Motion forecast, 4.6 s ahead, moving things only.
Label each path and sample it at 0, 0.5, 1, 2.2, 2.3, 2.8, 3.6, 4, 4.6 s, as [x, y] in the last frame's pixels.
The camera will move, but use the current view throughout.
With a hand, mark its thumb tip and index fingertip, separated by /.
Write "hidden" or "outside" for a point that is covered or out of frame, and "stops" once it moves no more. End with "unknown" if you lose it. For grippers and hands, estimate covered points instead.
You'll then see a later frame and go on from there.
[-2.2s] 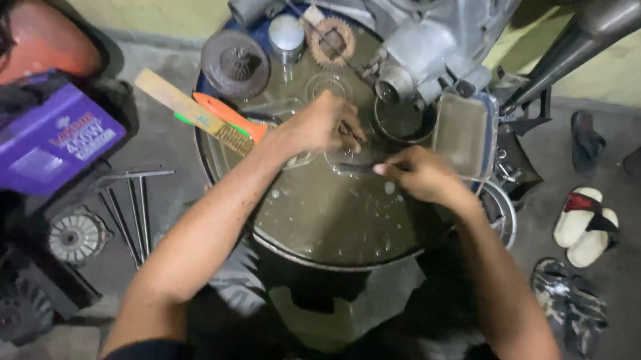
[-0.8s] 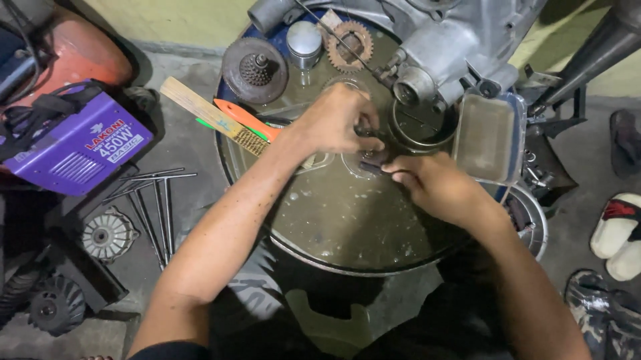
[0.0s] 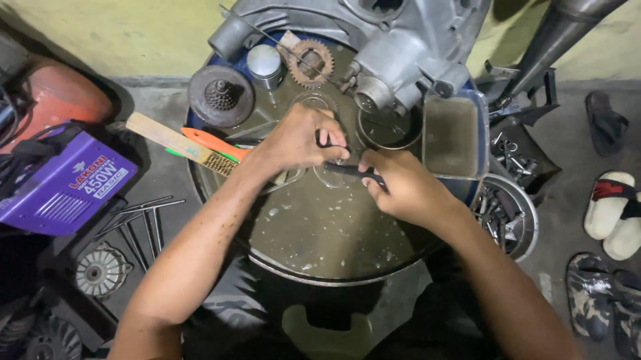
small black scrubbing brush: [359, 173] [367, 177] [360, 179] [388, 194] [393, 189] [391, 206] [369, 183] [372, 180] [338, 172]
left hand: [344, 156]/[345, 146] [343, 161]/[346, 150] [347, 162]/[349, 152] [353, 168]/[349, 152] [346, 157]/[350, 157] [347, 155]/[348, 159] [333, 185]/[344, 148] [331, 191]/[348, 153] [317, 168]/[328, 140]
right hand: [366, 179]/[363, 170] [379, 183]/[374, 179] [374, 187]/[360, 181] [401, 197]/[386, 191] [408, 193]/[389, 189] [402, 207]/[389, 206] [376, 190]/[374, 187] [382, 179]/[381, 174] [346, 179]/[341, 184]

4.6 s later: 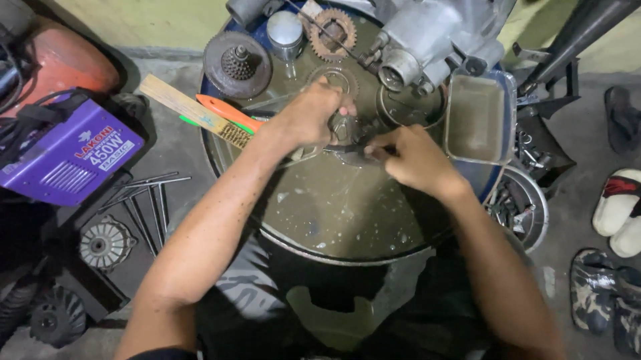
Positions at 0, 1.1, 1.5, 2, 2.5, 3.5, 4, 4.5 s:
small black scrubbing brush: [361, 149] [383, 151] [386, 153] [411, 154] [419, 160] [442, 160] [406, 161] [391, 173]
dark metal gear with shaft: [344, 131] [357, 143] [362, 145] [359, 143] [363, 147] stops
left hand: [336, 146]/[349, 117] [369, 135]/[362, 135] [367, 140]/[359, 140] [363, 143]/[350, 136] [379, 129]/[356, 153] [382, 125]/[355, 142] [372, 123]/[354, 136] [377, 129]/[369, 138]
right hand: [370, 156]/[363, 162] [385, 156]/[381, 164] [391, 161]/[385, 166] [419, 161]/[413, 156] [422, 166]/[415, 171] [446, 165]/[438, 169] [405, 172]/[401, 170] [387, 180]/[380, 176]

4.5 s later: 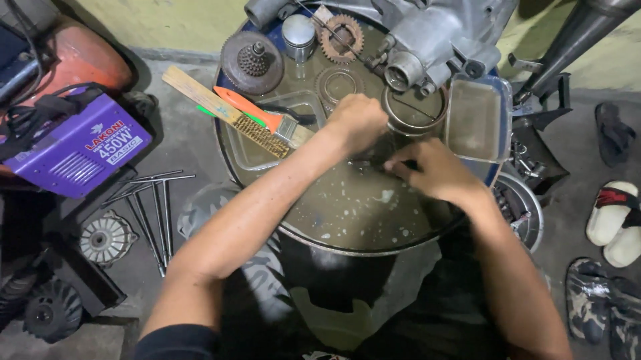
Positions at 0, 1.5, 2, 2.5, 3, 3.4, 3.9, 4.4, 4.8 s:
small black scrubbing brush: [393, 164] [387, 151] [387, 184] [389, 153] [416, 142] [418, 143] [417, 146] [424, 150] [420, 152]
left hand: [379, 125]/[371, 134] [375, 130]/[380, 131] [343, 136]/[349, 128] [356, 146]/[359, 134] [371, 147]/[362, 134] [375, 127]/[365, 129] [376, 123]/[372, 129] [371, 127]/[367, 130] [384, 134]/[370, 138]
right hand: [389, 170]/[382, 167] [389, 155]/[381, 156] [393, 184]/[391, 197] [391, 158]/[387, 166] [414, 145]/[414, 145] [418, 146]/[413, 152] [419, 149]/[418, 148] [428, 154]/[423, 149] [425, 159]/[421, 155]

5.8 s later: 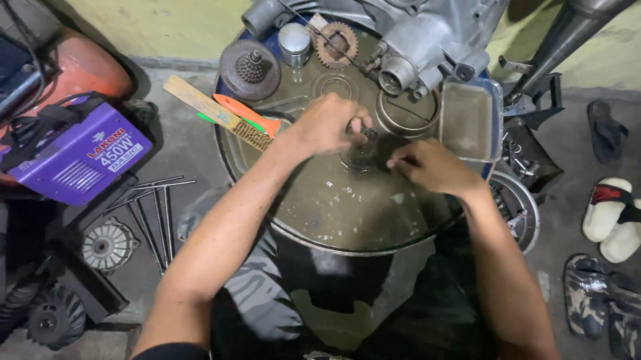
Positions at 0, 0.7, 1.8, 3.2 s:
small black scrubbing brush: [393, 162] [383, 157] [369, 155] [364, 158]
left hand: [364, 138]/[367, 132] [367, 139]/[370, 136] [353, 152]/[353, 140] [363, 131]/[370, 136]
right hand: [392, 165]/[387, 169] [387, 168]/[380, 163] [379, 166]/[370, 159] [367, 187]/[365, 157]

